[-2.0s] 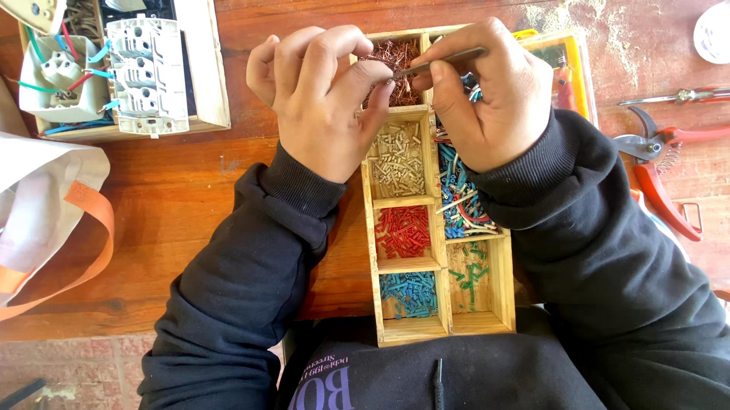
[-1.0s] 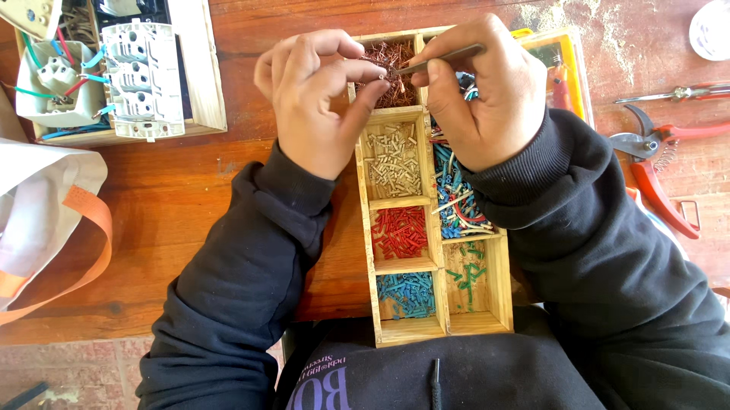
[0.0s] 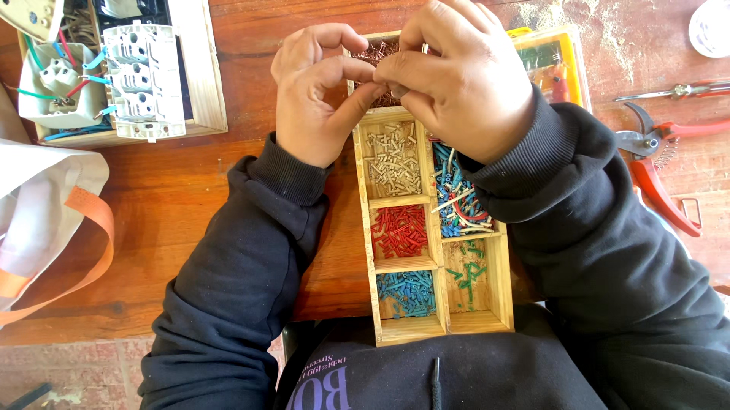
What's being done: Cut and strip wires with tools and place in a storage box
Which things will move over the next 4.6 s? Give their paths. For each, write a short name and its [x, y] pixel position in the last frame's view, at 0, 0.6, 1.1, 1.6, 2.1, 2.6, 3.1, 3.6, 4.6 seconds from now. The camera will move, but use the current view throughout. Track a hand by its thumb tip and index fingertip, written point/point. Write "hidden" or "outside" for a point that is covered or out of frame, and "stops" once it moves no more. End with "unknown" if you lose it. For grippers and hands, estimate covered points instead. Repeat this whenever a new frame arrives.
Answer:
metal tweezers: [399, 87] [414, 91] [422, 94] [423, 84] [426, 106] [437, 132] [641, 101] [548, 133] [553, 132]
short bit of white wire: [379, 79] [384, 75] [386, 65] [379, 60] [390, 85] [390, 108] hidden hidden hidden
left hand: [390, 81]/[382, 81] [381, 76]/[380, 80] [379, 64]/[378, 68] [369, 60]/[372, 67] [384, 75]/[385, 89] [381, 95]/[397, 102] [406, 133]/[382, 143] [427, 184]/[426, 169] [436, 176]/[428, 182]
right hand: [399, 70]/[383, 74] [391, 62]/[398, 76] [407, 56]/[407, 74] [407, 52]/[407, 64] [403, 77]/[401, 84] [412, 108]/[400, 115] [617, 63]/[517, 78] [497, 131]/[498, 118] [523, 132]/[507, 122]

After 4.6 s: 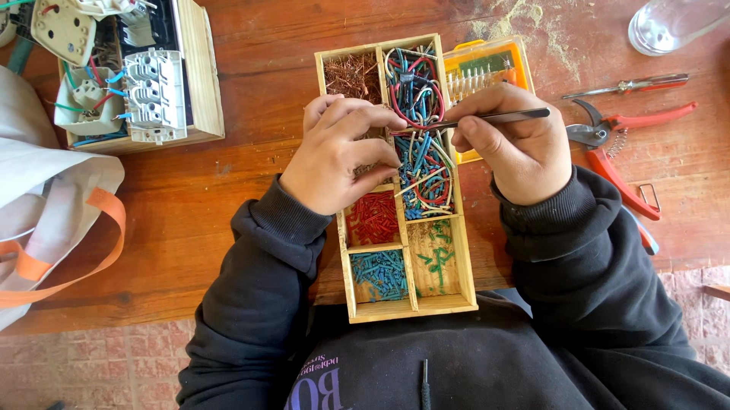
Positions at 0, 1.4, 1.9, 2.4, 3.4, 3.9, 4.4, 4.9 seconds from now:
metal tweezers: [490, 118] [447, 142] [466, 123] [396, 108] [360, 38] [339, 27] [347, 21] [364, 11]
length of white insulated wire: [401, 166] [380, 167] [362, 162] [357, 147] [349, 80] [342, 74] [336, 71] [326, 69]
left hand: [400, 166]/[392, 170] [360, 146]/[361, 150] [335, 143]/[338, 144] [347, 150]/[343, 146] [346, 74]/[344, 75] [336, 71]/[329, 80] [330, 66]/[322, 80] [319, 60]/[311, 76]
right hand: [464, 120]/[453, 113] [425, 136]/[414, 141] [442, 124]/[423, 124] [367, 164]/[362, 134] [357, 70]/[364, 75] [365, 74]/[366, 68] [368, 66]/[372, 64] [368, 61]/[374, 58]

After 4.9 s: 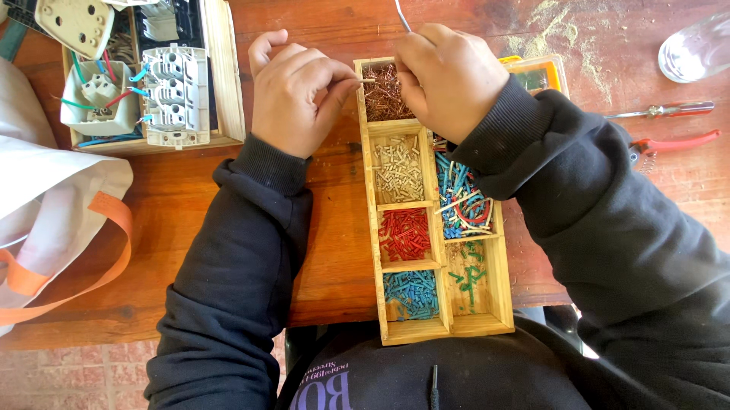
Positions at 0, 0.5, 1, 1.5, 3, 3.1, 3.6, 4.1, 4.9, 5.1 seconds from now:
metal tweezers: [405, 23] [429, 10] outside hidden [413, 79] [415, 74] [414, 77] [418, 66] [426, 48] [426, 52]
length of white insulated wire: [364, 81] [354, 78] [345, 73] [320, 85] [356, 106] [352, 104] [345, 113] [320, 89] [357, 81] [375, 93]
left hand: [359, 72]/[346, 87] [351, 77]/[340, 85] [332, 71]/[334, 85] [317, 64]/[328, 70] [364, 82]/[372, 88] [357, 78]/[366, 82] [356, 86]/[365, 89] [320, 57]/[327, 70] [355, 77]/[355, 74] [375, 78]/[370, 74]
right hand: [404, 74]/[411, 71] [420, 53]/[426, 54] [432, 43]/[436, 46] [431, 56]/[436, 61] [392, 68]/[386, 65] [387, 72]/[386, 68] [380, 90]/[372, 81] [407, 58]/[402, 62] [430, 57]/[416, 47] [430, 57]/[407, 37]

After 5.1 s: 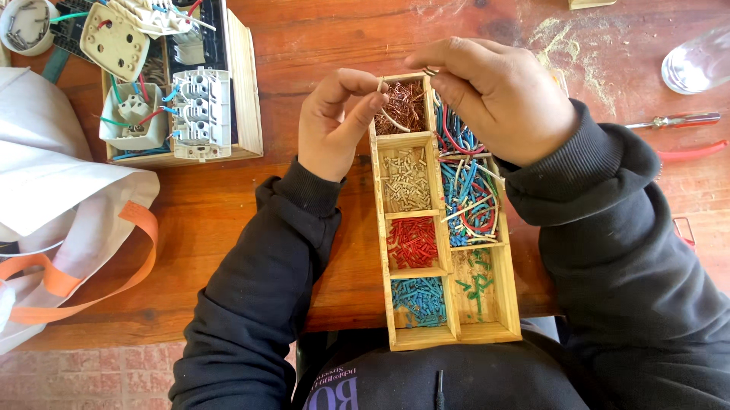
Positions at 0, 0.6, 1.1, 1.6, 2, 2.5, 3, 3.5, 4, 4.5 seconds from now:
metal tweezers: [431, 72] [417, 87] [419, 90] [410, 90] [404, 86] [404, 84] [404, 77] [407, 73] [415, 88] [421, 101]
length of white insulated wire: [384, 109] [382, 95] [386, 97] [391, 100] [392, 98] [392, 94] [391, 92] [392, 93] [385, 96] [390, 102]
left hand: [384, 96]/[380, 93] [381, 96]/[382, 91] [386, 98]/[385, 100] [397, 101]/[397, 102] [395, 99]/[395, 100] [390, 98]/[390, 103] [388, 98]/[387, 105] [385, 98]/[384, 106] [382, 99]/[382, 102] [388, 102]/[390, 103]
right hand: [435, 76]/[413, 59] [419, 91]/[413, 85] [416, 92]/[411, 90] [417, 88]/[414, 91] [425, 83]/[414, 83] [437, 96]/[414, 85] [437, 90]/[416, 82] [435, 89]/[415, 74] [419, 89]/[409, 84] [415, 103]/[407, 102]

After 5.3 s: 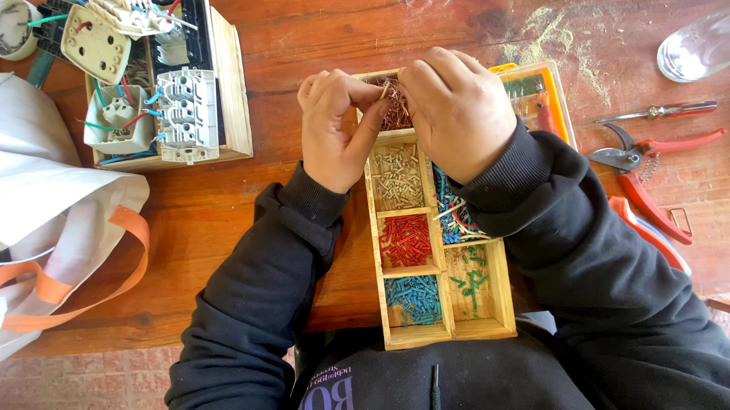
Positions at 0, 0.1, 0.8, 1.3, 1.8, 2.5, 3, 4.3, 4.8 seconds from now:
metal tweezers: [397, 81] [397, 81] [400, 73] [403, 68] [407, 64] [435, 38] [401, 72] [392, 78] [397, 78]
length of white insulated wire: [383, 92] [383, 93] [384, 92] [384, 95] [385, 96] [369, 108] [350, 99] [360, 113] [361, 116]
left hand: [383, 100]/[379, 107] [384, 99]/[379, 106] [382, 99]/[377, 107] [382, 100]/[376, 109] [383, 101]/[380, 108] [366, 107]/[363, 114] [349, 100]/[351, 101] [350, 99]/[361, 96] [356, 107]/[366, 106]
right hand: [412, 82]/[413, 91] [413, 82]/[410, 87] [410, 74]/[415, 79] [414, 71]/[420, 78] [419, 64]/[424, 73] [445, 36]/[469, 59] [405, 74]/[420, 78] [393, 81]/[409, 78] [392, 86]/[403, 77]

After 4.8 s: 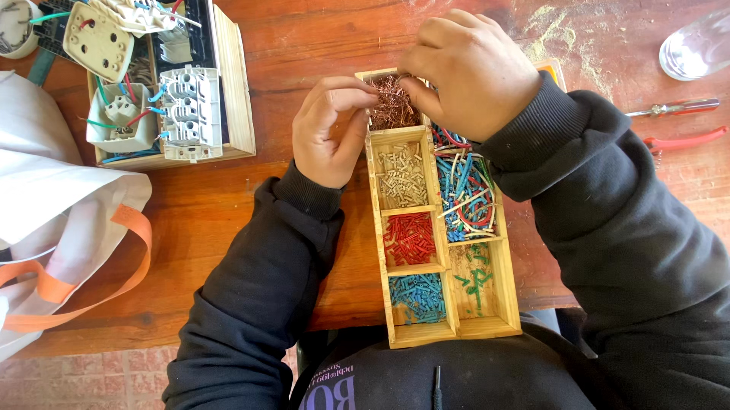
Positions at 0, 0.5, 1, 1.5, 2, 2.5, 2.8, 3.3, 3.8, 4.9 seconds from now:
metal tweezers: [403, 75] [405, 67] [450, 123] [489, 170] [522, 211] [522, 211] hidden hidden hidden hidden
length of white insulated wire: [368, 112] [342, 86] [334, 86] [373, 122] [373, 147] [367, 137] [399, 163] [401, 187] [384, 194] [395, 180]
red-handled cutting shears: [655, 150] [655, 150] [655, 150] [655, 150] [655, 150] [678, 162] [583, 242] [479, 239] [465, 221] [450, 221]
left hand: [364, 103]/[374, 102] [339, 83]/[336, 74] [328, 77]/[327, 71] [375, 112]/[364, 81] [367, 138]/[367, 138] [347, 138]/[364, 131] [391, 173]/[383, 165] [396, 202]/[382, 181] [391, 194]/[389, 174] [389, 177]/[378, 195]
right hand: [399, 83]/[410, 73] [424, 64]/[397, 55] [485, 80]/[450, 65] [516, 224]/[493, 207] [654, 203]/[676, 174] [658, 202]/[682, 140] [565, 277]/[565, 199] [509, 265]/[479, 237] [490, 227]/[473, 238] [468, 230]/[459, 235]

